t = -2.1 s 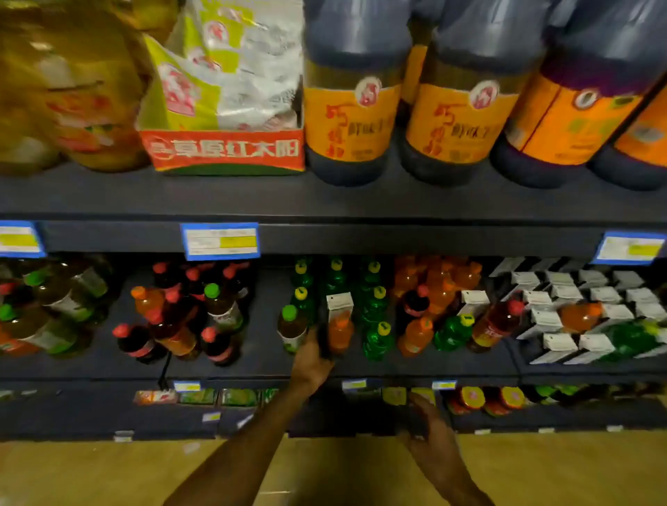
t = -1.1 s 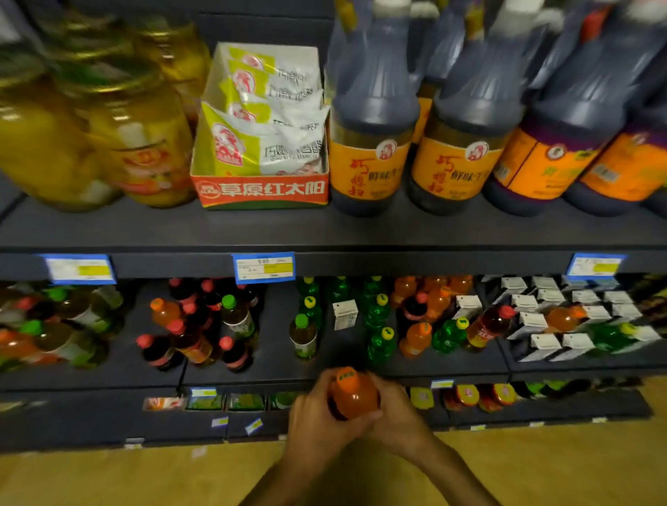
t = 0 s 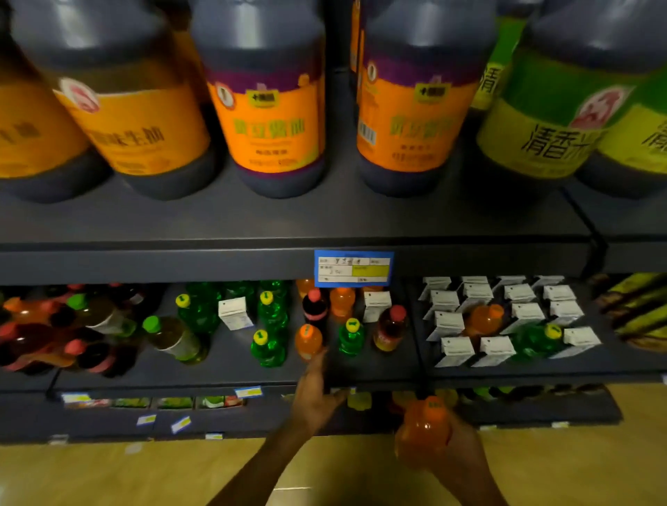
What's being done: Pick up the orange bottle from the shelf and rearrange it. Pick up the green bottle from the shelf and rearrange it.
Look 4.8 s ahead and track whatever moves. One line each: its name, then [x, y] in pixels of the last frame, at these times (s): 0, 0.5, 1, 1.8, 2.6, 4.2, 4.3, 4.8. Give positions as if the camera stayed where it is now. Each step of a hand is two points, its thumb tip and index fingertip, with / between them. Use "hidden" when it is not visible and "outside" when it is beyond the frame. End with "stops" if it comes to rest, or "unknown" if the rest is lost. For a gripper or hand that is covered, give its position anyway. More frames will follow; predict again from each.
orange soda bottle: [424, 431] [441, 432] [444, 439] [346, 353] [349, 338] stops
green soda bottle with yellow cap: [351, 337] [353, 336] [321, 432] [259, 418] [268, 401] [306, 459] [298, 460] [238, 424]
small white drink carton: [236, 313] [236, 313] [236, 313] [236, 313] [236, 313] [237, 314] [231, 318] [92, 414]
left hand: [346, 394]/[328, 347] [364, 349]/[348, 325] [342, 474]/[315, 401] [274, 453]/[256, 395] [279, 435]/[259, 383] [224, 323]/[221, 307] [218, 329]/[213, 315] [75, 436]/[73, 406]
right hand: [403, 450]/[413, 417] [417, 464]/[432, 423] [411, 475]/[436, 418] [330, 367]/[349, 349] [258, 458]/[279, 387] [264, 491]/[297, 447] [249, 495]/[292, 441] [197, 450]/[225, 411]

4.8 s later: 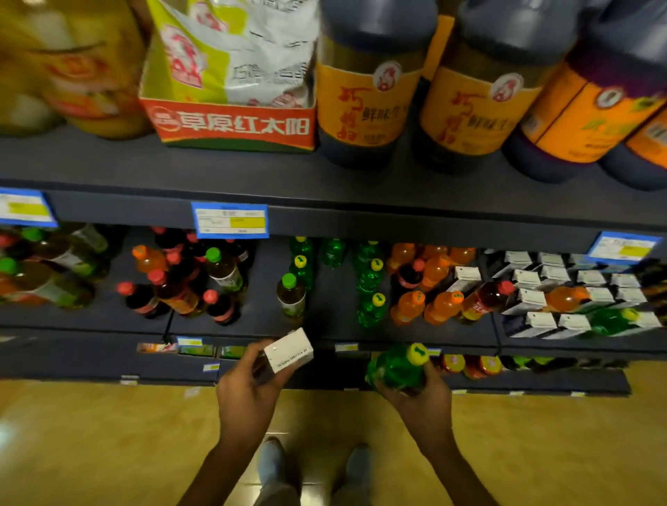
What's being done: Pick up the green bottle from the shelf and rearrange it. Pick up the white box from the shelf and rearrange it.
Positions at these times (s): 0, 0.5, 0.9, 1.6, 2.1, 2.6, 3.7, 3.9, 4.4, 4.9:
green soda bottle with yellow cap: [398, 369] [334, 269] [334, 272] stops
small white drink carton: [286, 353] [257, 330] [251, 333] [333, 347] [515, 368] outside outside outside [592, 330] [578, 325]
green soda bottle with yellow cap: [612, 320] [612, 320] [612, 320] [612, 320] [612, 320] [612, 320] outside outside [621, 362] [598, 378]
left hand: [293, 368]/[279, 345] [264, 345]/[248, 321] [258, 346]/[241, 324] [315, 369]/[308, 314] [436, 355]/[421, 323] [620, 363]/[633, 338] outside/[661, 310] outside/[660, 331] [632, 388]/[608, 345] [605, 406]/[588, 359]
right hand: [376, 387]/[399, 357] [321, 283]/[341, 267] [324, 284]/[344, 268] [338, 368]/[341, 334] [528, 395]/[528, 359] outside outside outside [624, 339]/[621, 325] [609, 338]/[609, 323]

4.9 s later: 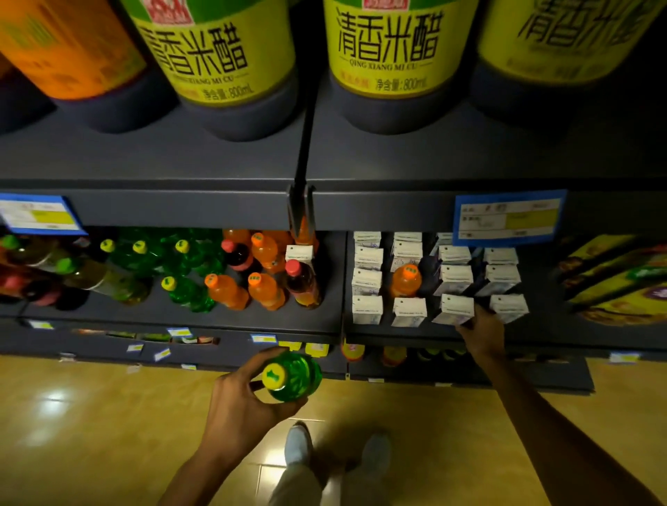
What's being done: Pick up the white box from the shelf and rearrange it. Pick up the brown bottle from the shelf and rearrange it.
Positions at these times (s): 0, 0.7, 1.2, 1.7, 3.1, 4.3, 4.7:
green soda bottle with yellow cap: [291, 377] [313, 370] [239, 345] [210, 362] [148, 289] stops
brown tea bottle with green cap: [102, 280] [102, 280] [102, 280] [102, 280] outside outside [21, 364]
left hand: [305, 409]/[292, 353] [321, 420]/[307, 336] [24, 353]/[36, 307] [82, 305]/[59, 284] [14, 361]/outside outside outside
right hand: [458, 326]/[465, 309] [296, 418]/[314, 348] [208, 377]/[242, 330] [219, 377]/[239, 367] [132, 305]/[155, 285] outside outside/[26, 361]

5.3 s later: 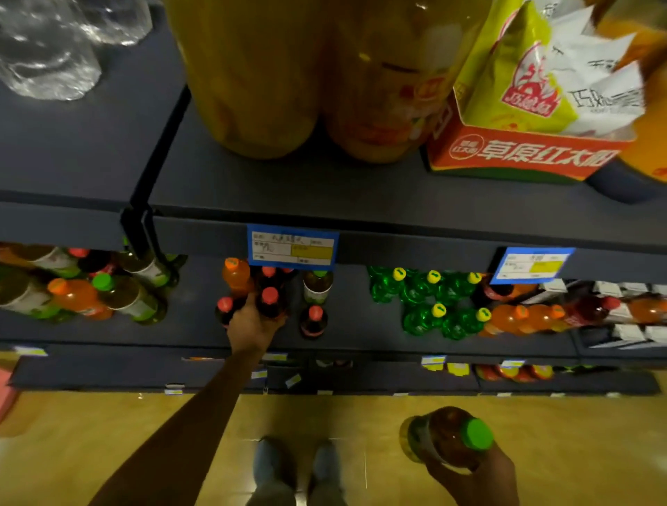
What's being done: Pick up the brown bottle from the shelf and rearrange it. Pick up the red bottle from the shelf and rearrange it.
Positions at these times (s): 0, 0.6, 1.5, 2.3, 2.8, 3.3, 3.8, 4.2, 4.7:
brown tea bottle with green cap: [446, 437] [350, 395] outside outside [146, 324] [159, 300] stops
iced tea bottle with red cap: [270, 304] [185, 366] outside outside outside outside outside outside outside
left hand: [289, 314]/[264, 298] [219, 388]/[185, 355] outside outside outside outside outside outside outside
right hand: [414, 469]/[435, 431] [323, 422]/[344, 370] outside outside [132, 338]/[164, 318] [152, 335]/[182, 320] [39, 318]/[81, 292] [42, 329]/[83, 308] [41, 330]/[86, 306]

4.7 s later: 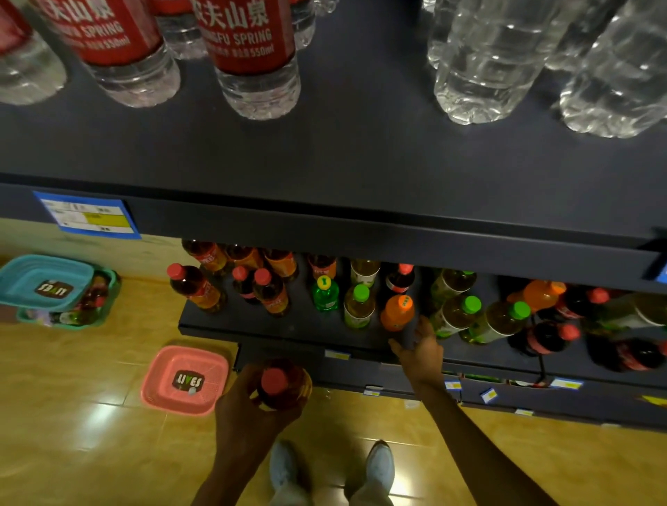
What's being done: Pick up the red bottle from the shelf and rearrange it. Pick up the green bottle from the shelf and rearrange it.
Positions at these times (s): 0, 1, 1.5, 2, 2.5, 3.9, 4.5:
iced tea bottle with red cap: [281, 386] [221, 380] [217, 381] [207, 381] [303, 304] [320, 296] [320, 296]
green soda bottle with yellow cap: [325, 293] [325, 293] [325, 295] [318, 307] [394, 399] [324, 399] [283, 397]
left hand: [305, 412]/[281, 372] [254, 403]/[226, 365] [250, 407]/[224, 369] [241, 406]/[215, 368] [323, 319]/[307, 299] [359, 441]/[332, 388] [314, 435]/[285, 393]
right hand: [391, 342]/[415, 320] [307, 339]/[335, 308] [306, 316]/[342, 288] [303, 314]/[326, 292] [370, 425]/[400, 385] [422, 434]/[440, 378] [446, 417]/[460, 376]

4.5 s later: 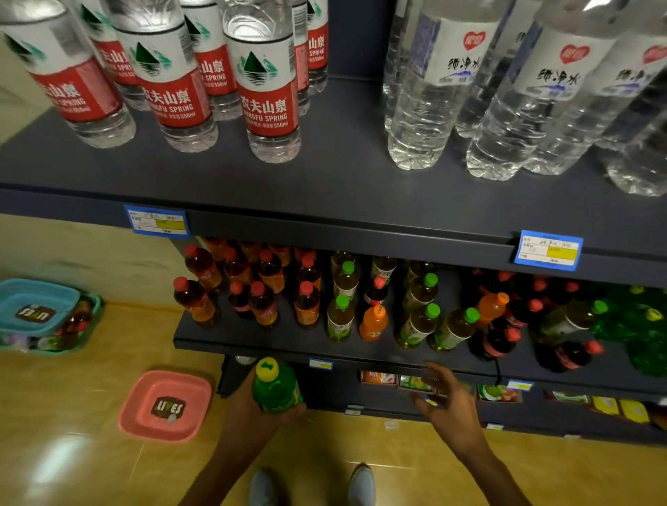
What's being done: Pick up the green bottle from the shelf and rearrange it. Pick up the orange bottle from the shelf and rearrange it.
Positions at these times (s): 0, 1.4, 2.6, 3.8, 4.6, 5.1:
orange soda bottle: [373, 321] [375, 325] outside outside outside outside
green soda bottle with yellow cap: [275, 385] [273, 389] [612, 422] outside outside outside
left hand: [302, 414]/[279, 377] [297, 417]/[275, 381] [639, 461]/[580, 401] outside outside outside
right hand: [411, 400]/[423, 366] [364, 337]/[380, 321] outside outside outside outside

